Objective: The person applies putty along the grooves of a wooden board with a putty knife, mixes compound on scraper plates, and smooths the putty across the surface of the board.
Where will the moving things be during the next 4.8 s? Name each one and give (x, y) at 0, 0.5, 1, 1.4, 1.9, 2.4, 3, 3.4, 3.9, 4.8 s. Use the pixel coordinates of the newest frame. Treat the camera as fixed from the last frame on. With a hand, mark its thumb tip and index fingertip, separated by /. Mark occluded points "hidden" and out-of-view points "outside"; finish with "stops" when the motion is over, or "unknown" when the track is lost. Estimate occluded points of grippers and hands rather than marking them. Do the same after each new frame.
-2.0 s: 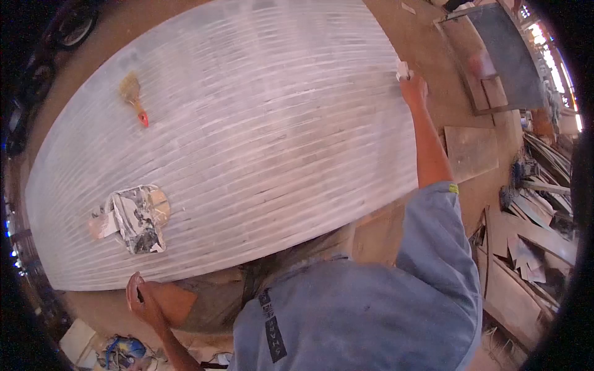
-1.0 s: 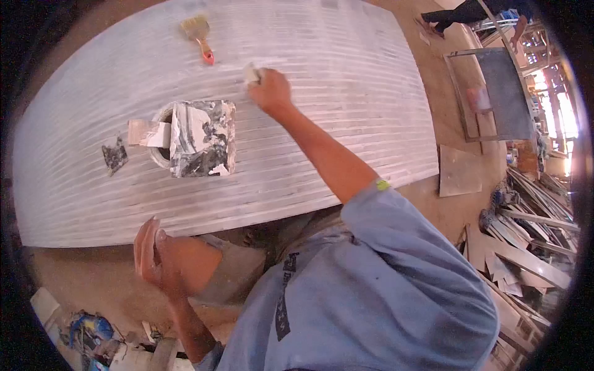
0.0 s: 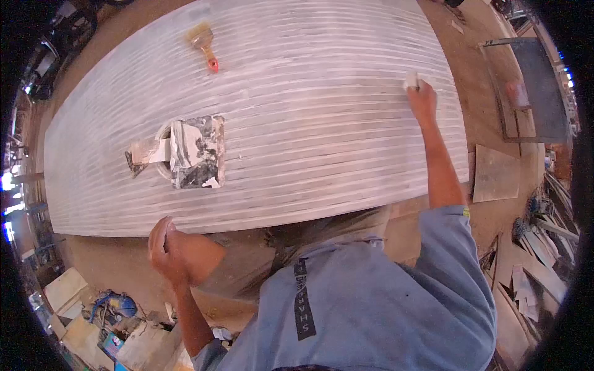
small putty-covered spreader: (411, 83) (296, 86) (393, 96) (342, 106) (276, 188) (209, 226) (185, 214) (188, 217) (255, 208) hidden
large metal scraper plate: (198, 152) (198, 152) (198, 152) (198, 152) (198, 152) (198, 152) (220, 193) (218, 205) (196, 166) (139, 289)
left hand: (169, 229)/(166, 221) (164, 232)/(162, 223) (168, 238)/(164, 227) (165, 234)/(161, 226) (256, 247)/(245, 227) (203, 253)/(205, 235) (182, 239)/(184, 221) (189, 247)/(185, 229) (240, 223)/(246, 217) (146, 305)/(144, 288)
right hand: (408, 84)/(413, 85) (292, 88)/(299, 86) (384, 102)/(387, 100) (337, 114)/(345, 106) (272, 198)/(266, 188) (233, 168)/(229, 165) (246, 196)/(237, 179) (240, 205)/(229, 186) (225, 168)/(214, 153) (127, 184)/(123, 155)

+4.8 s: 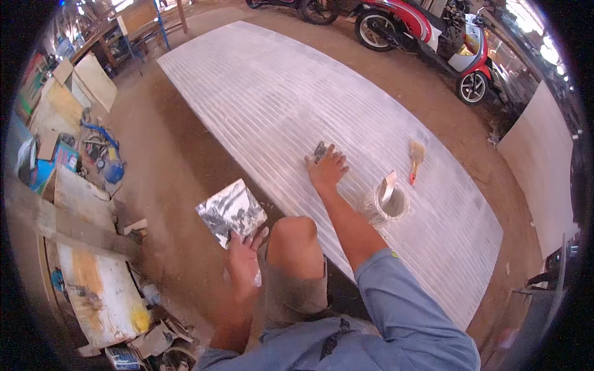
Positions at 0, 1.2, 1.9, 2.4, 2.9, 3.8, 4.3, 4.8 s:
large metal scraper plate: (232, 212) (382, 223) (369, 227) (372, 232) (361, 225) (354, 217) (326, 218) (370, 240)
small metal scraper plate: (321, 151) (404, 236) (394, 246) (395, 202) (378, 210) (370, 210) (401, 236) (396, 236)
left hand: (232, 231)/(243, 219) (361, 235)/(358, 221) (357, 223)/(366, 222) (363, 226)/(370, 229) (370, 244)/(370, 223) (358, 235)/(359, 218) (335, 212)/(342, 211) (364, 231)/(372, 232)
right hand: (311, 159)/(334, 146) (407, 219)/(399, 221) (403, 267)/(394, 254) (402, 206)/(400, 199) (375, 246)/(375, 231) (393, 234)/(385, 221) (412, 253)/(419, 238) (398, 255)/(408, 238)

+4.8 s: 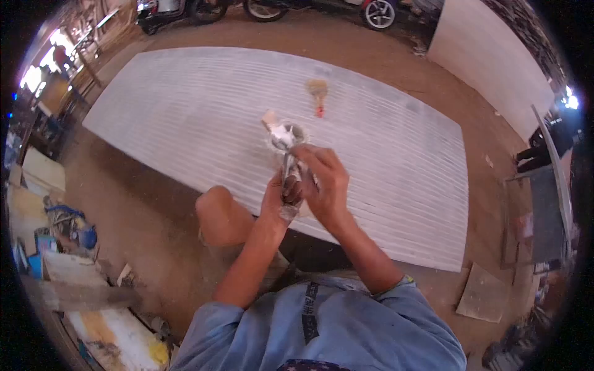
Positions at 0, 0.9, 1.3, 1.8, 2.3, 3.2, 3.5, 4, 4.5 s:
small putty-covered spreader: (304, 210) (304, 210) (304, 210) (304, 210) (349, 161) hidden hidden hidden hidden
large metal scraper plate: (289, 176) (329, 216) (278, 225) (213, 167) (228, 165) (237, 164) (245, 153) (301, 207) (419, 286)
small metal scraper plate: (299, 158) (355, 210) (283, 211) (211, 151) (231, 154) hidden hidden hidden (420, 282)
white putty can with stirring stick: (289, 137) (289, 137) (289, 137) (289, 137) (289, 137) (371, 131) (463, 287) (422, 369) (425, 323)
left hand: (277, 170)/(286, 168) (316, 206)/(314, 196) (269, 221)/(270, 217) (202, 171)/(204, 164) (220, 159)/(223, 161) (236, 164)/(228, 170) (246, 146)/(242, 156) (302, 195)/(290, 201) (426, 283)/(414, 288)
right hand: (300, 171)/(297, 150) (361, 211)/(371, 204) (361, 216)/(375, 202) (355, 202)/(367, 181) (347, 158)/(350, 143) (371, 147)/(392, 128) (456, 296)/(488, 289) outside (424, 326)/(437, 329)

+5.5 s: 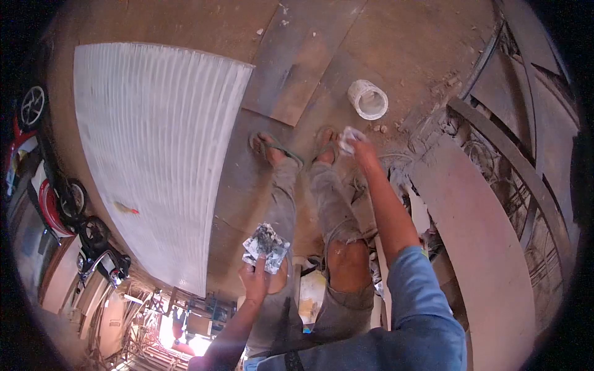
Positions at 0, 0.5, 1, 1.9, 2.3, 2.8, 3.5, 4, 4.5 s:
small putty-covered spreader: (350, 140) (299, 144) (299, 144) (299, 144) (299, 144) (299, 144) (299, 144) hidden hidden
large metal scraper plate: (265, 250) (261, 260) (212, 275) (140, 260) (94, 244) (239, 94) (144, 85) (108, 114) (98, 146)
small metal scraper plate: (266, 240) (259, 248) (229, 260) (149, 272) (138, 266) (177, 269) (180, 285) (163, 257) (145, 217)
left hand: (262, 256)/(264, 254) (269, 271)/(272, 270) (203, 283)/(212, 284) (148, 281)/(155, 269) (141, 282)/(147, 273) (181, 280)/(178, 280) (179, 292)/(179, 291) (158, 263)/(160, 259) (133, 215)/(137, 212)
right hand: (348, 136)/(347, 132) (274, 292)/(274, 261) (222, 273)/(231, 248) (146, 276)/(149, 267) (97, 265)/(79, 243) (236, 107)/(239, 87) (151, 111)/(151, 97) (113, 116)/(110, 107) (98, 144)/(99, 141)

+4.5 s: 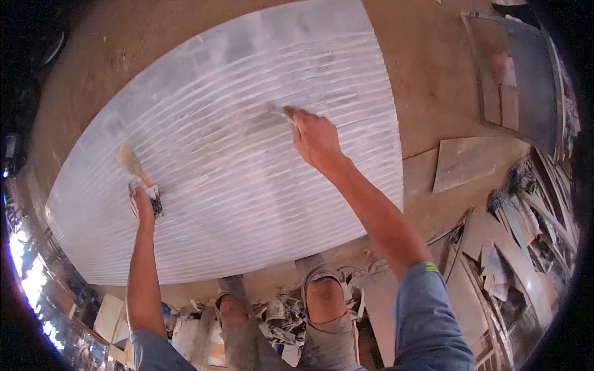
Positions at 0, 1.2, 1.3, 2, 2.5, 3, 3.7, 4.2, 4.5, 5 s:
large metal scraper plate: (280, 112) (360, 72) (369, 56) (250, 9) (145, 180) (137, 198) (384, 197) (383, 221) (320, 235) (316, 248)
small metal scraper plate: (153, 200) (172, 325) (172, 325) hidden hidden hidden hidden hidden hidden hidden
paintbrush with red-tipped handle: (135, 167) (159, 294) (160, 304) (162, 319) (163, 328) (143, 319) (150, 338) (149, 338) (158, 352) (147, 350)
left hand: (139, 184)/(142, 182) (167, 309)/(166, 310) (169, 320)/(168, 322) (191, 361)/(194, 362) (174, 347)/(175, 348) (152, 336)/(153, 337) (156, 350)/(154, 349) (153, 352)/(151, 350) (161, 360)/(159, 359) (153, 361)/(153, 360)
right hand: (299, 122)/(291, 113) (343, 88)/(347, 77) (350, 70)/(355, 64) (241, 27)/(253, 19) (157, 193)/(149, 177) (159, 207)/(151, 192) (357, 203)/(368, 192) (362, 233)/(365, 219) (309, 254)/(319, 240) (310, 260)/(320, 247)

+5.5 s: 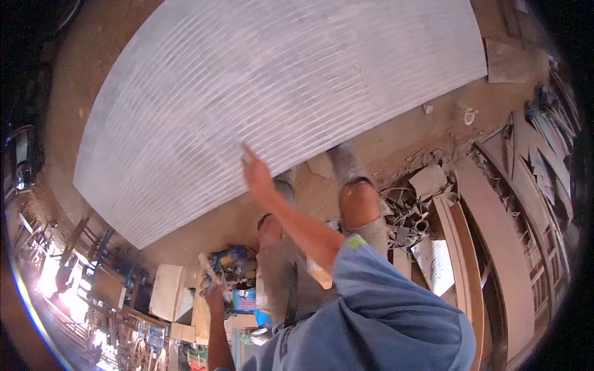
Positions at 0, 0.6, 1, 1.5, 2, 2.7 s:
large metal scraper plate: (239, 147) (261, 106) (331, 20) outside outside outside
paintbrush with red-tipped handle: (210, 271) (213, 253) (205, 265) (205, 275) (214, 296) (231, 296)
left hand: (224, 286)/(225, 288) (226, 276)/(228, 278) (220, 279)/(220, 283) (216, 290)/(218, 292) (227, 306)/(227, 307) (242, 311)/(245, 310)
right hand: (259, 156)/(257, 141) (287, 111)/(277, 96) (336, 34)/(342, 20) outside outside outside

